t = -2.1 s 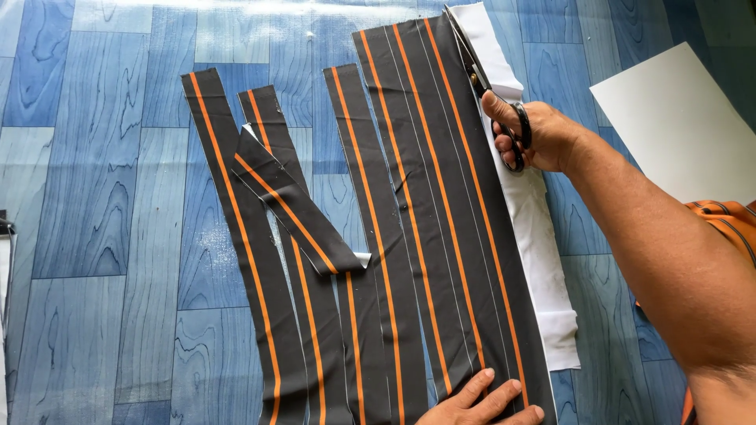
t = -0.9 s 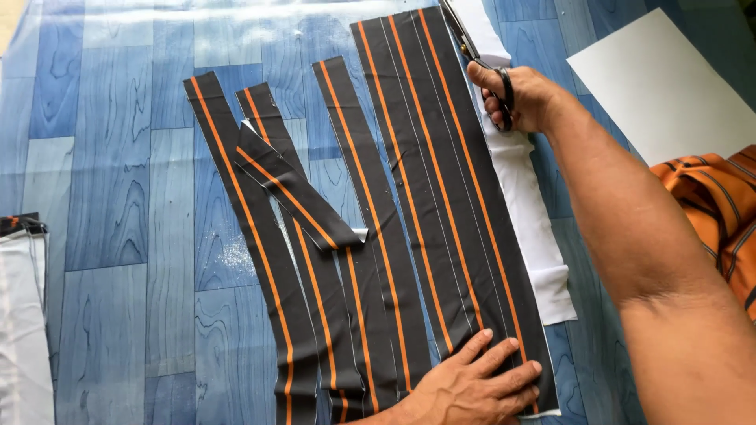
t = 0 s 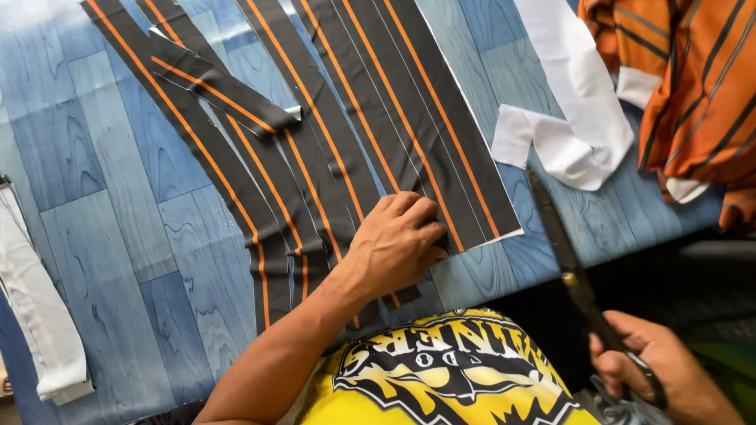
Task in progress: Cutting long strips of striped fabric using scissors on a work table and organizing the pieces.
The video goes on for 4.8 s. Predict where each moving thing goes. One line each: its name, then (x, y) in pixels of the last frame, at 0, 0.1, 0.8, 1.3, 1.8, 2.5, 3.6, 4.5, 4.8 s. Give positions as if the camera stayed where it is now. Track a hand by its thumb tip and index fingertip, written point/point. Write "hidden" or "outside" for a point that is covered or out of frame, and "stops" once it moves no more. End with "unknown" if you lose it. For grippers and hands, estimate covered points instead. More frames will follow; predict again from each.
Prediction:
black tailor's scissors: (575, 284) (558, 298) (566, 366) (550, 364) (535, 368) (523, 366) (513, 358) (496, 327) (495, 325)
black fabric panel with orange stripes: (402, 94) (409, 101) (414, 124) (422, 143) (430, 145) (429, 154) (425, 158) (418, 145) (417, 141)
left hand: (443, 252)/(440, 232) (449, 256)/(449, 235) (445, 257)/(437, 248) (442, 242)/(436, 216) (452, 252)/(439, 226) (441, 242)/(435, 244) (432, 239)/(432, 241) (426, 233)/(428, 238) (423, 234)/(429, 238)
right hand: (590, 360)/(596, 352) (582, 368)/(579, 367) outside outside/(543, 416) outside outside (521, 424)/outside (503, 389)/(515, 395) (502, 386)/(522, 392)

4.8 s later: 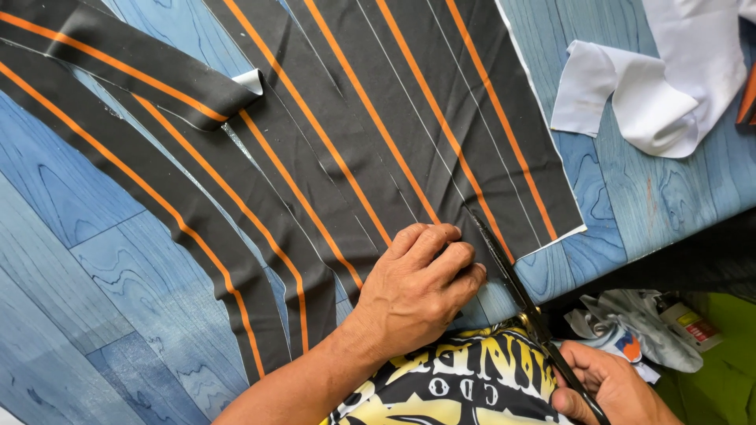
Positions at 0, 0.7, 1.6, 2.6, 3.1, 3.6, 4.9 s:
black tailor's scissors: (533, 319) (529, 295) (520, 270) (508, 242) (492, 220) (487, 204) (454, 142)
black fabric panel with orange stripes: (449, 122) (443, 106) (434, 95) (423, 82) (413, 66) (413, 55) (405, 27)
left hand: (471, 264)/(479, 268) (468, 267)/(472, 272) (462, 268)/(460, 281) (457, 268)/(453, 286) (456, 273)/(452, 289) (460, 276)/(451, 292) (463, 279)/(457, 295)
right hand: (552, 396)/(568, 391) (538, 373)/(555, 367) (530, 341)/(554, 347) (522, 320)/(529, 322) (513, 300)/(520, 301) (508, 284)/(522, 292) (476, 214)/(499, 235)

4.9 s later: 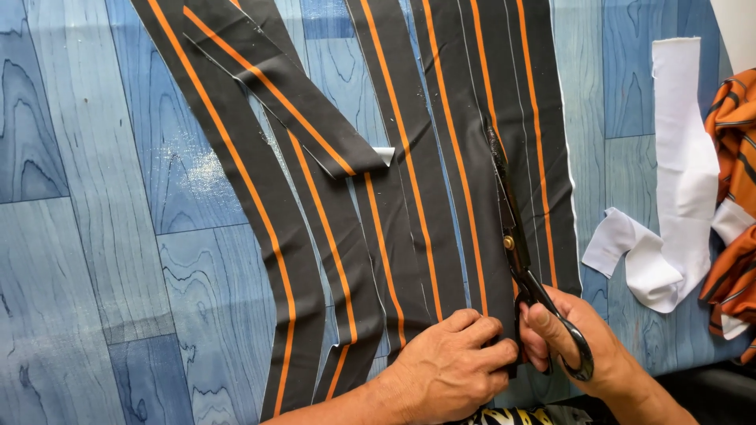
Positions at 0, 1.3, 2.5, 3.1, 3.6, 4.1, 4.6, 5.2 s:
black tailor's scissors: (515, 247) (501, 188) (497, 151) (496, 142) (489, 116) (484, 101) (478, 69) (476, 54)
black fabric panel with orange stripes: (506, 153) (501, 143) (508, 130) (509, 124) (513, 121) (512, 118) stops
left hand: (502, 363)/(490, 376) (502, 370)/(484, 385) (510, 374)/(486, 384) (506, 377)/(481, 386) (504, 381)/(490, 384) (505, 381)/(492, 382) (506, 377)/(496, 379) (505, 371)/(489, 380)
right hand: (529, 311)/(531, 332) (524, 243)/(509, 268) (524, 200)/(511, 231) (532, 185)/(505, 226) (526, 152)/(505, 197) (512, 139)/(503, 180) (513, 97)/(501, 149) (518, 77)/(494, 139)

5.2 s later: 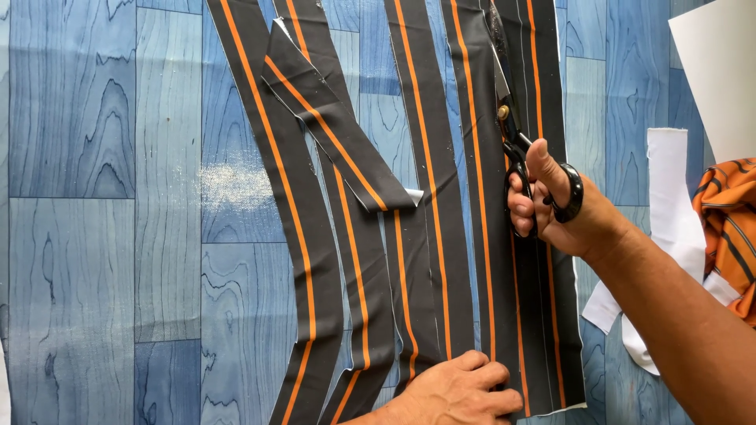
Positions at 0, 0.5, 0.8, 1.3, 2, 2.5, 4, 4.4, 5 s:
black tailor's scissors: (509, 119) (511, 106) (510, 95) (509, 70) (508, 45) (507, 31) hidden hidden hidden
black fabric panel with orange stripes: (534, 171) (538, 173) (539, 175) (540, 190) (537, 188) (536, 185) hidden hidden (553, 241)
left hand: (512, 410)/(495, 419) (511, 402)/(498, 415) (510, 400)/(504, 408) (512, 404)/(517, 408) (508, 393)/(525, 402) (507, 395)/(526, 401) unknown
right hand: (545, 143)/(516, 191) (540, 126)/(520, 171) (533, 113)/(521, 159) (533, 85)/(521, 133) (529, 51)/(521, 104) (525, 39)/(519, 93) unknown

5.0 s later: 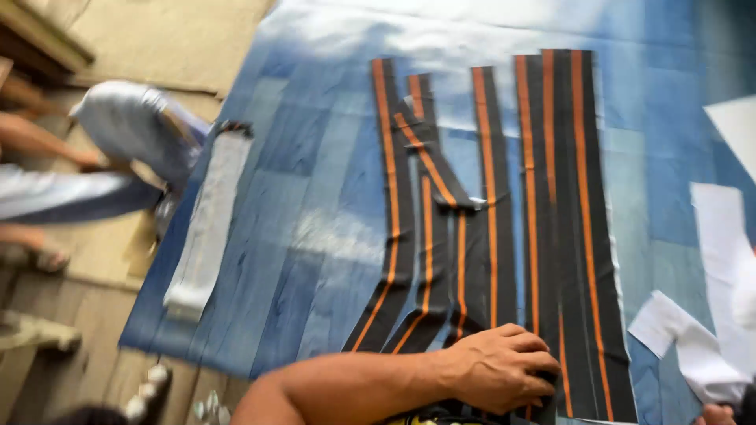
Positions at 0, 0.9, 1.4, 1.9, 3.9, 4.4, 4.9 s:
black fabric panel with orange stripes: (579, 230) (599, 209) (609, 208) (610, 224) (597, 253) (587, 261) (607, 279)
black strip with orange stripe: (532, 224) (540, 213) (544, 218) (540, 229) (533, 253) (521, 252) (512, 254)
left hand: (542, 399)/(549, 391) (572, 372)/(574, 369) (578, 376)/(580, 371) (566, 383)/(574, 380) (556, 397)/(576, 377) (549, 341)/(563, 301) (588, 402)/(595, 397)

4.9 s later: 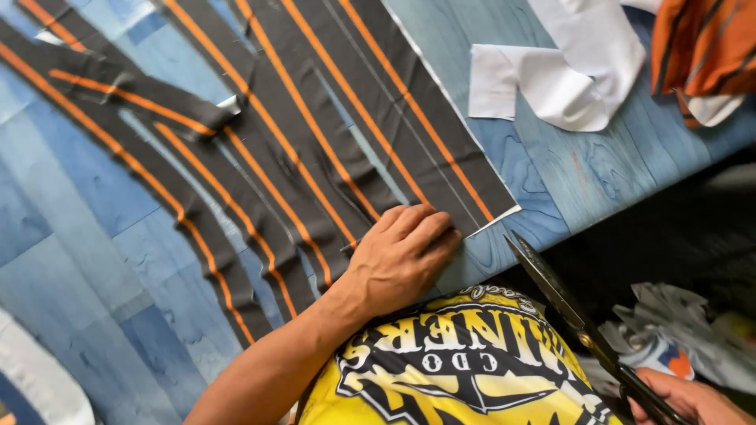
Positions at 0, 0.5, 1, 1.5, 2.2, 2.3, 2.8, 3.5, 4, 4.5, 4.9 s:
black tailor's scissors: hidden (568, 339) (548, 321) (536, 311) (530, 297) (528, 292) (523, 289) (514, 282) (505, 265) (501, 255) (503, 252)
black fabric panel with orange stripes: (390, 100) (389, 107) (389, 109) (385, 113) (382, 110) (380, 110) (377, 110) (375, 109) (372, 103) (370, 98) (367, 93)
left hand: (455, 242)/(457, 233) (445, 236)/(456, 229) (445, 237)/(454, 230) (441, 236)/(451, 229) (435, 232)/(444, 228) (433, 231)/(443, 227) (432, 230)/(439, 225) (428, 232)/(441, 225) (426, 231)/(438, 223) (424, 232)/(434, 224) (423, 228)/(431, 224)

